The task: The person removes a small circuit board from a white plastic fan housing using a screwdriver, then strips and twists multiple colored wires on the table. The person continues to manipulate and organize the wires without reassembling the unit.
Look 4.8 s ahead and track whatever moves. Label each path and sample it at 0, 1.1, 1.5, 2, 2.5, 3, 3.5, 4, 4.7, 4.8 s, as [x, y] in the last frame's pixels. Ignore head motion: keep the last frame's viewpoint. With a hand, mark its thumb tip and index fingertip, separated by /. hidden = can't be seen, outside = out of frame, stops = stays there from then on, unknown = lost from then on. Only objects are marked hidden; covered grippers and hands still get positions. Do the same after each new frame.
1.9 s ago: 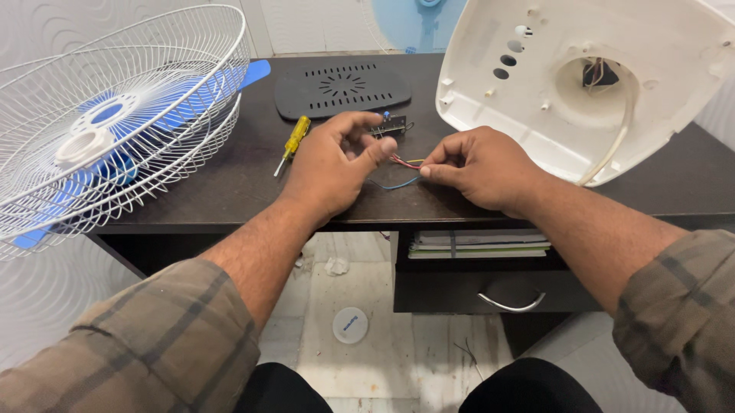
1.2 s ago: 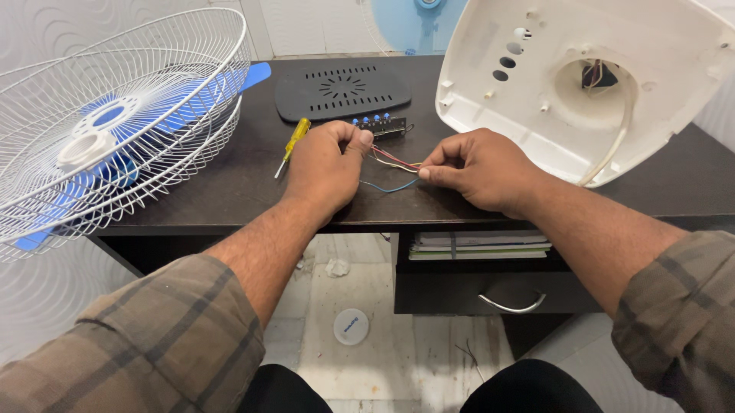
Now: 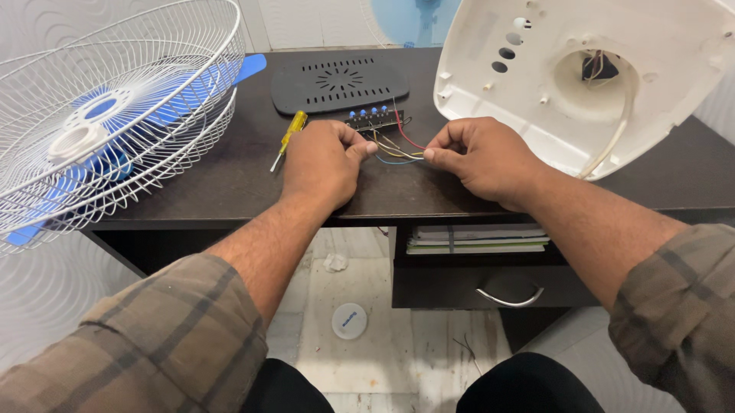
cream cable with colored wires: [404, 155] [399, 164] [402, 175] [407, 164] stops
left hand: [373, 148]/[360, 154] [348, 102]/[356, 143] [351, 105]/[371, 137] [394, 156]/[373, 132] [333, 94]/[351, 142] [390, 155]/[378, 150] [375, 142]/[365, 151] [369, 131]/[356, 154] [374, 142]/[364, 148] [369, 136]/[362, 146]
right hand: [427, 156]/[431, 162] [423, 163]/[421, 169] [422, 179]/[420, 165] [422, 165]/[431, 166] stops

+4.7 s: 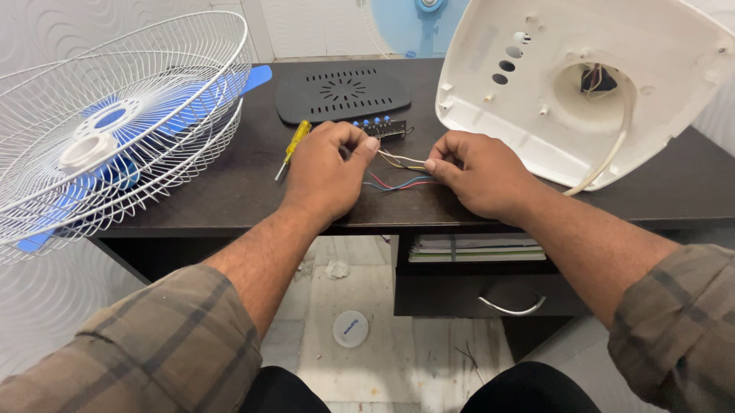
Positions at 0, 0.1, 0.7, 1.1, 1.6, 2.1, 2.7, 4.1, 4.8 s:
left hand: [376, 147]/[366, 153] [372, 142]/[364, 151] [330, 109]/[341, 135] [331, 107]/[340, 133] [377, 129]/[355, 138] [389, 158]/[368, 135] [371, 147]/[366, 150] [375, 144]/[359, 155] [343, 110]/[331, 162]
right hand: [428, 167]/[436, 168] [428, 166]/[436, 168] [423, 172]/[434, 176] [430, 171]/[434, 154] [430, 166]/[438, 163] [427, 169]/[434, 160] [426, 171]/[431, 163] [426, 168]/[434, 166] [429, 163]/[438, 160]

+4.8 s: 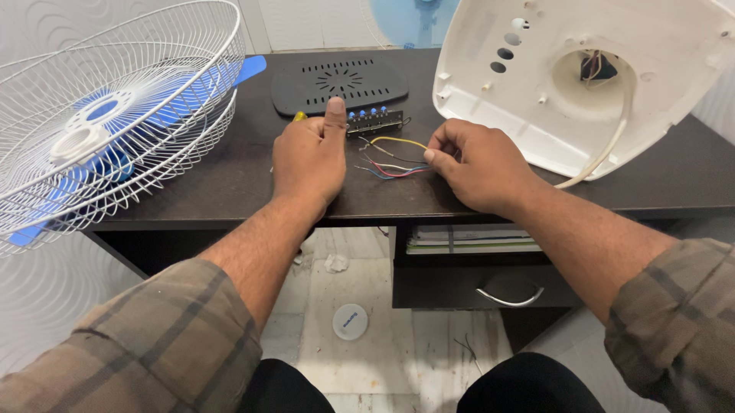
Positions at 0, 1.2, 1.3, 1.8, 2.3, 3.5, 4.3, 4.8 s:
cream cable with colored wires: [405, 164] [411, 167] [412, 168] [411, 167] [411, 168] [420, 162] [422, 152] [418, 153]
left hand: [341, 106]/[329, 158] [374, 156]/[375, 153] [373, 157]/[370, 157] [381, 150]/[369, 140] [359, 133]/[355, 140] [353, 113]/[353, 135] [347, 114]/[349, 133] [358, 118]/[356, 139]
right hand: [427, 159]/[436, 156] [437, 149]/[447, 151] [439, 143]/[448, 147] [432, 153]/[443, 156] [433, 151]/[442, 154] [498, 136]/[508, 128] [560, 169]/[551, 161] [486, 171]/[481, 140]

